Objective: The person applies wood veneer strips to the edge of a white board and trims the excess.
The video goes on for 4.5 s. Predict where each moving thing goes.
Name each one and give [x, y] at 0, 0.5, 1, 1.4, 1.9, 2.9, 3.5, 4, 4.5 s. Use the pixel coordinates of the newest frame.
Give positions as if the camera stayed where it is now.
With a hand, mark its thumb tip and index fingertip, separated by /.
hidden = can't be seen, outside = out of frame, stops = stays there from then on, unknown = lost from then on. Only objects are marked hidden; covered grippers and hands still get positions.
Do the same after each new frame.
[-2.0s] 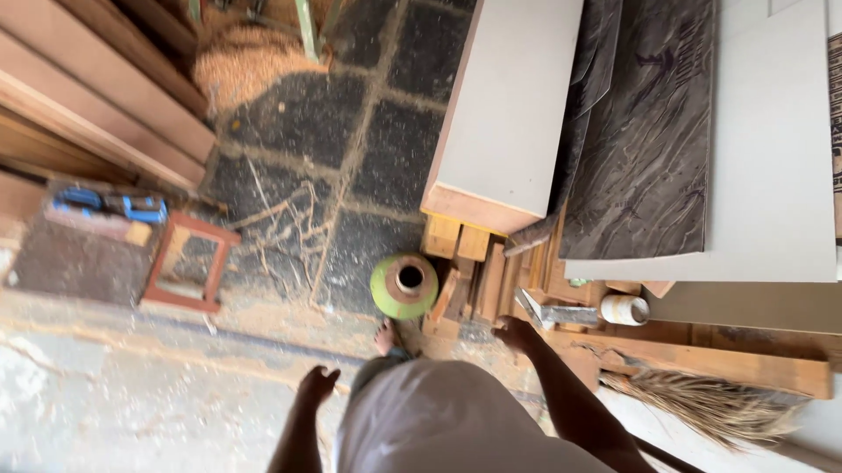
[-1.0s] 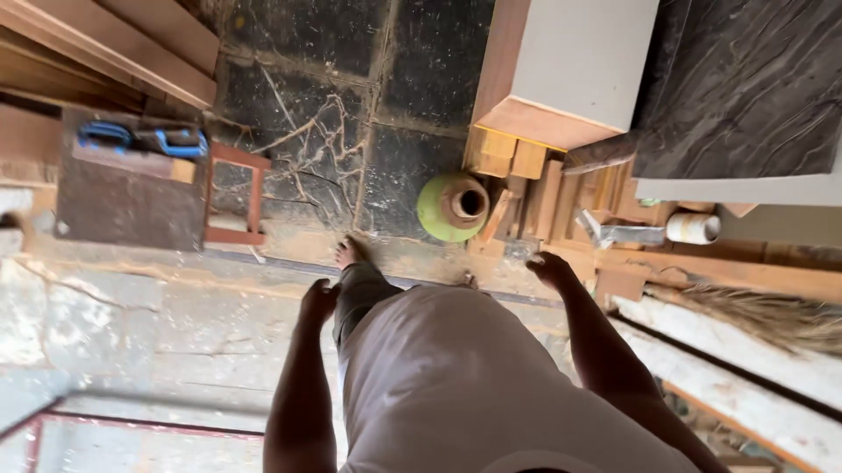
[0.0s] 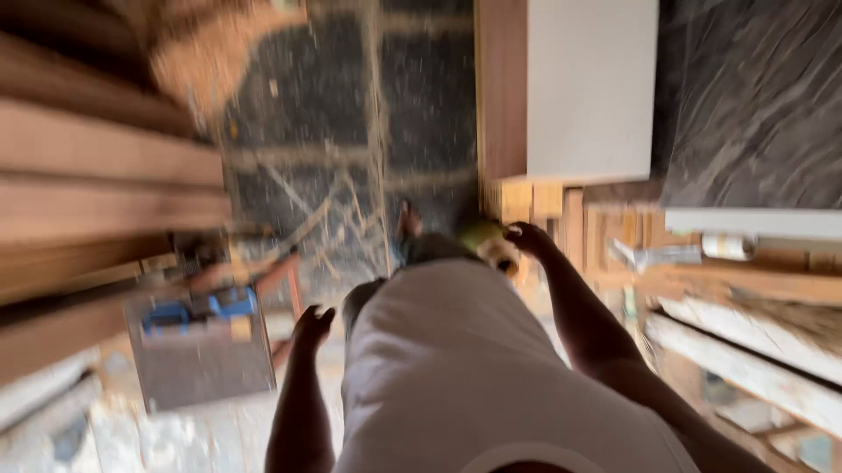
left hand: [336, 307]/[320, 303] [321, 181]/[307, 173] [220, 35]/[206, 31] [234, 21]/[229, 22] outside outside [420, 43]/outside outside outside
right hand: [505, 235]/[510, 227] [632, 150]/[600, 137] [549, 32]/[533, 34] outside outside [518, 86]/[488, 68] [621, 288]/[583, 276] [784, 52]/[776, 46] outside

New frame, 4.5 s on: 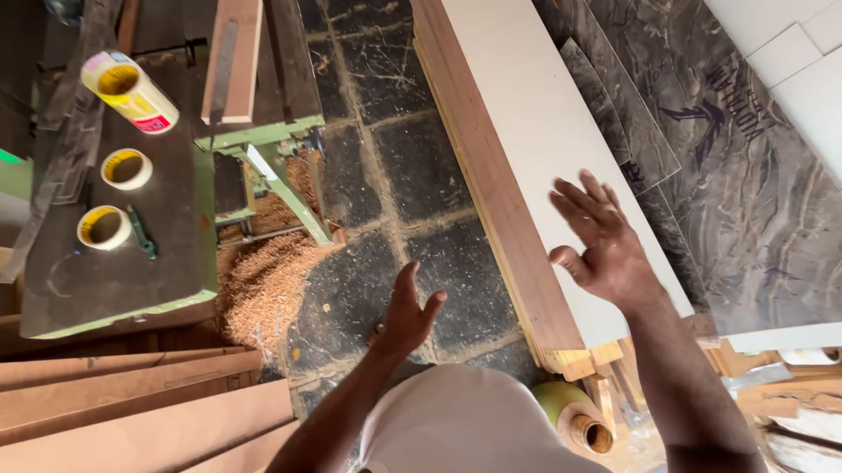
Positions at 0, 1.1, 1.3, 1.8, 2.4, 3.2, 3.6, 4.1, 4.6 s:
long dark marble-patterned veneer strip: [87, 92] [87, 92] [87, 92] [87, 92] [87, 92] [87, 92] [87, 92] [87, 92] [84, 74]
left hand: [440, 295]/[413, 262] [470, 306]/[443, 240] [445, 297]/[421, 233] [382, 265]/[377, 200] [351, 231]/[351, 185] [388, 148]/[380, 120] [325, 130]/[325, 122] [79, 158]/[60, 159] [104, 178]/[74, 183]
right hand: [555, 245]/[563, 192] [450, 292]/[442, 284] [422, 280]/[416, 269] [382, 245]/[379, 234] [366, 242]/[362, 245] [401, 178]/[397, 183] [374, 116]/[367, 114] [301, 111]/[293, 112] [270, 126]/[271, 130]

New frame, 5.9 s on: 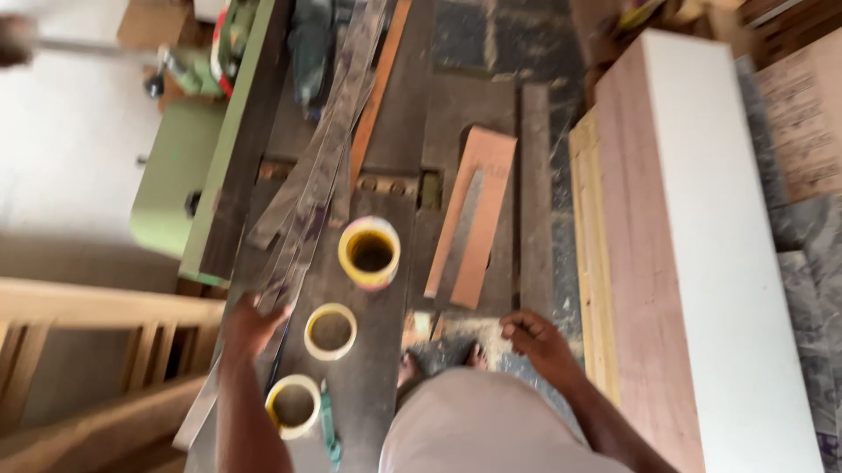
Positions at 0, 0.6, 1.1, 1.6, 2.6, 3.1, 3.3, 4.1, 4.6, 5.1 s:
long dark marble-patterned veneer strip: [326, 151] [327, 153] [330, 148] [327, 152] [455, 123] hidden hidden hidden hidden hidden
left hand: [291, 307]/[259, 292] [288, 306]/[253, 293] [291, 303]/[249, 291] [291, 304]/[248, 288] [453, 236]/[451, 233] [683, 261]/[683, 258] [674, 194]/[669, 196] outside outside/[467, 0] outside
right hand: [508, 327]/[502, 326] [509, 336]/[503, 335] [516, 338]/[512, 339] [516, 339]/[510, 341] [659, 328]/[650, 327] [714, 296]/[702, 297] [707, 233]/[698, 238] outside outside outside

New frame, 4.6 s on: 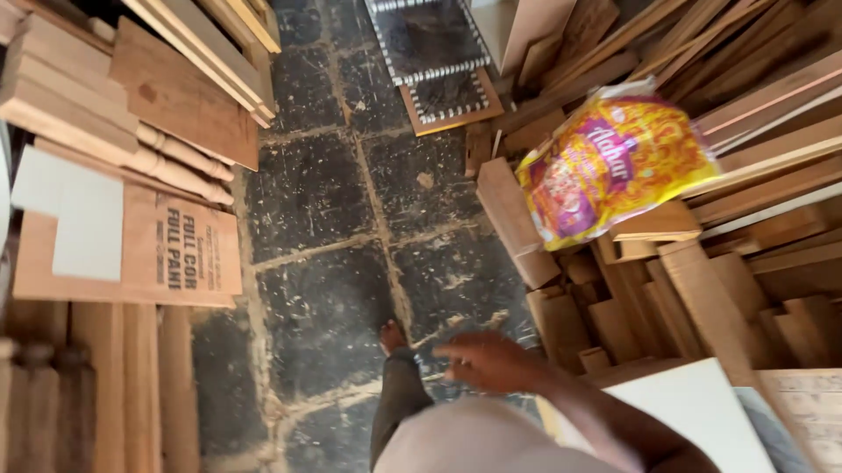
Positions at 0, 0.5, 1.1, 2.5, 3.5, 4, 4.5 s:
left hand: [342, 448]/[329, 440] [291, 162]/[284, 165] [314, 183]/[308, 191] outside outside outside outside
right hand: [446, 380]/[434, 357] [382, 188]/[381, 172] [392, 13]/[397, 6] outside outside unknown

